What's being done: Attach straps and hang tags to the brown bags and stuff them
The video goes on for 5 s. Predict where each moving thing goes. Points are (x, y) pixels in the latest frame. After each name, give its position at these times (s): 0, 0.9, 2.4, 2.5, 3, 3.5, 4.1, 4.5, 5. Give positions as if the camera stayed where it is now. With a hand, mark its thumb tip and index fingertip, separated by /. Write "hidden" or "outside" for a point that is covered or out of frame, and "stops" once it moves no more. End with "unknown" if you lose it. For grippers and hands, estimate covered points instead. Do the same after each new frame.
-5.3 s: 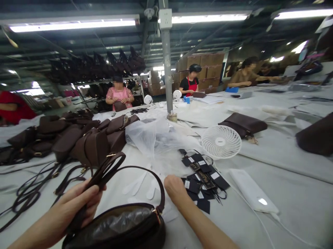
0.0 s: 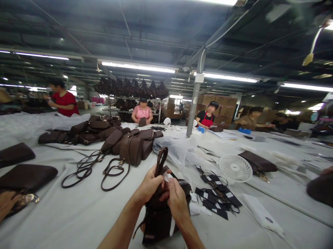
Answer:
brown crossbody bag: (164, 213) (168, 208) (158, 205) (157, 200) (158, 201) (160, 208) (160, 210) (161, 211) (162, 204)
white plastic strap tie: (170, 194) (174, 196) (168, 187) (168, 184) (169, 185) (166, 174) (167, 171) stops
left hand: (165, 179)/(167, 171) (164, 174)/(161, 170) (164, 182)/(167, 175) (164, 182)/(166, 171) (164, 166)/(163, 173) (166, 171)/(167, 176) (167, 174)/(170, 177) (168, 174)/(171, 176) (168, 177)/(173, 174)

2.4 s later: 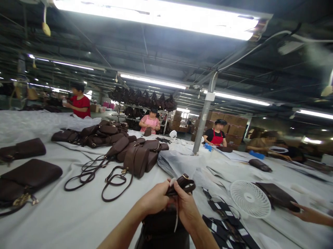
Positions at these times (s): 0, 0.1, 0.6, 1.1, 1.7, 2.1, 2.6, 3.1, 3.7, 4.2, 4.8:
brown crossbody bag: (164, 228) (163, 221) (165, 223) (167, 232) (167, 234) (167, 236) (169, 227) (169, 224) (168, 230) (171, 225) (174, 225)
white plastic strap tie: (176, 207) (176, 205) (177, 206) (175, 193) (176, 189) (176, 189) (177, 187) (176, 189) (177, 194) (174, 175) (177, 174)
left hand: (172, 201)/(175, 193) (172, 201)/(174, 189) (174, 182)/(171, 190) (175, 188)/(175, 194) (176, 192)/(179, 196) (177, 193)/(180, 196) (177, 196)/(182, 193) (177, 198)/(180, 202) (174, 199)/(175, 202) (177, 185)/(179, 185) (184, 188)/(180, 190)
right hand: (173, 180)/(168, 181) (173, 179)/(167, 180) (168, 187)/(165, 186) (175, 212)/(170, 189) (175, 184)/(177, 183) (176, 186)/(174, 179) (176, 185)/(175, 182) (174, 184)/(177, 188) (174, 185)/(173, 190) (176, 165)/(174, 169) (173, 157)/(174, 160)

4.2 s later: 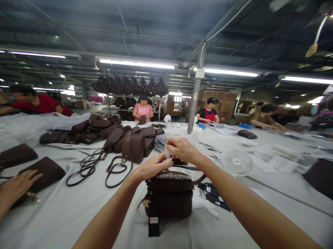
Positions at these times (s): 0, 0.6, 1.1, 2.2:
brown crossbody bag: (170, 195) (172, 194) (172, 194) (175, 188)
white plastic strap tie: (168, 154) (171, 153) (169, 148) (176, 158)
left hand: (172, 162)/(174, 162) (178, 163)/(175, 166) (171, 164)/(166, 167) (178, 199)/(180, 204)
right hand: (170, 145)/(167, 148) (166, 138)/(166, 140) (171, 165)/(174, 157) (178, 170)/(174, 171)

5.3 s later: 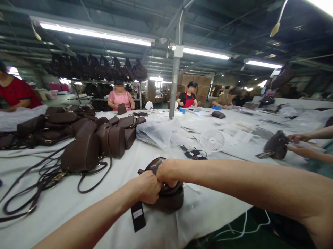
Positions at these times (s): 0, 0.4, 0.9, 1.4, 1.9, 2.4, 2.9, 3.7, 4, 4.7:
brown crossbody bag: (165, 188) (166, 187) (163, 192) (163, 195) (163, 189) (162, 190) (164, 183) (157, 170) (152, 178) (161, 195)
left hand: (156, 195)/(155, 192) (158, 190)/(159, 188) (159, 171)/(156, 171) (159, 169)/(161, 174) (153, 166)/(150, 166) (143, 158)/(144, 157) (173, 180)/(175, 182) unknown

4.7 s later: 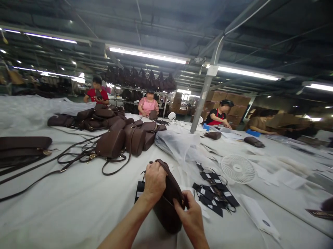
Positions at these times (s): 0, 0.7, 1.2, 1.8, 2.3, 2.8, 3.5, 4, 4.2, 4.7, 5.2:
brown crossbody bag: (168, 199) (180, 204) (174, 209) (178, 208) (181, 210) (188, 212) (191, 207) (190, 207) (190, 205) (193, 199) (187, 201)
left hand: (163, 169)/(166, 170) (161, 188)/(164, 175) (161, 205)/(163, 196) (167, 211)/(171, 206) (172, 217)/(175, 213) (182, 224)/(182, 215) (183, 211)/(187, 207) (184, 214)/(187, 204) (187, 219)/(191, 209) (193, 215)/(196, 207) (189, 209)/(191, 204)
right hand: (175, 198)/(178, 201) (200, 201)/(200, 181) (186, 189)/(179, 182) (180, 207)/(179, 200) (190, 197)/(187, 203) (194, 200)/(190, 204) (195, 197)/(191, 203) (195, 200)/(192, 204) (195, 198)/(192, 203) (199, 199)/(201, 183) (187, 194)/(189, 184)

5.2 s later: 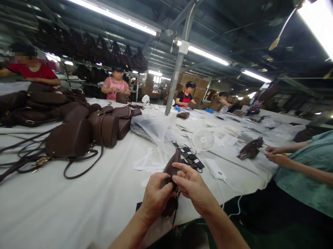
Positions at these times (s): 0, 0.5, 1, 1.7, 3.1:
brown crossbody bag: (172, 181) (172, 184) (173, 182) (175, 180) (170, 174)
left hand: (173, 188)/(174, 182) (169, 189)/(177, 181) (170, 185)/(177, 180) (170, 188)/(177, 181) (172, 184)/(166, 169)
right hand: (172, 175)/(171, 165) (176, 174)/(175, 162) (175, 174)/(177, 168) (182, 179)/(178, 180) (172, 173)/(176, 182)

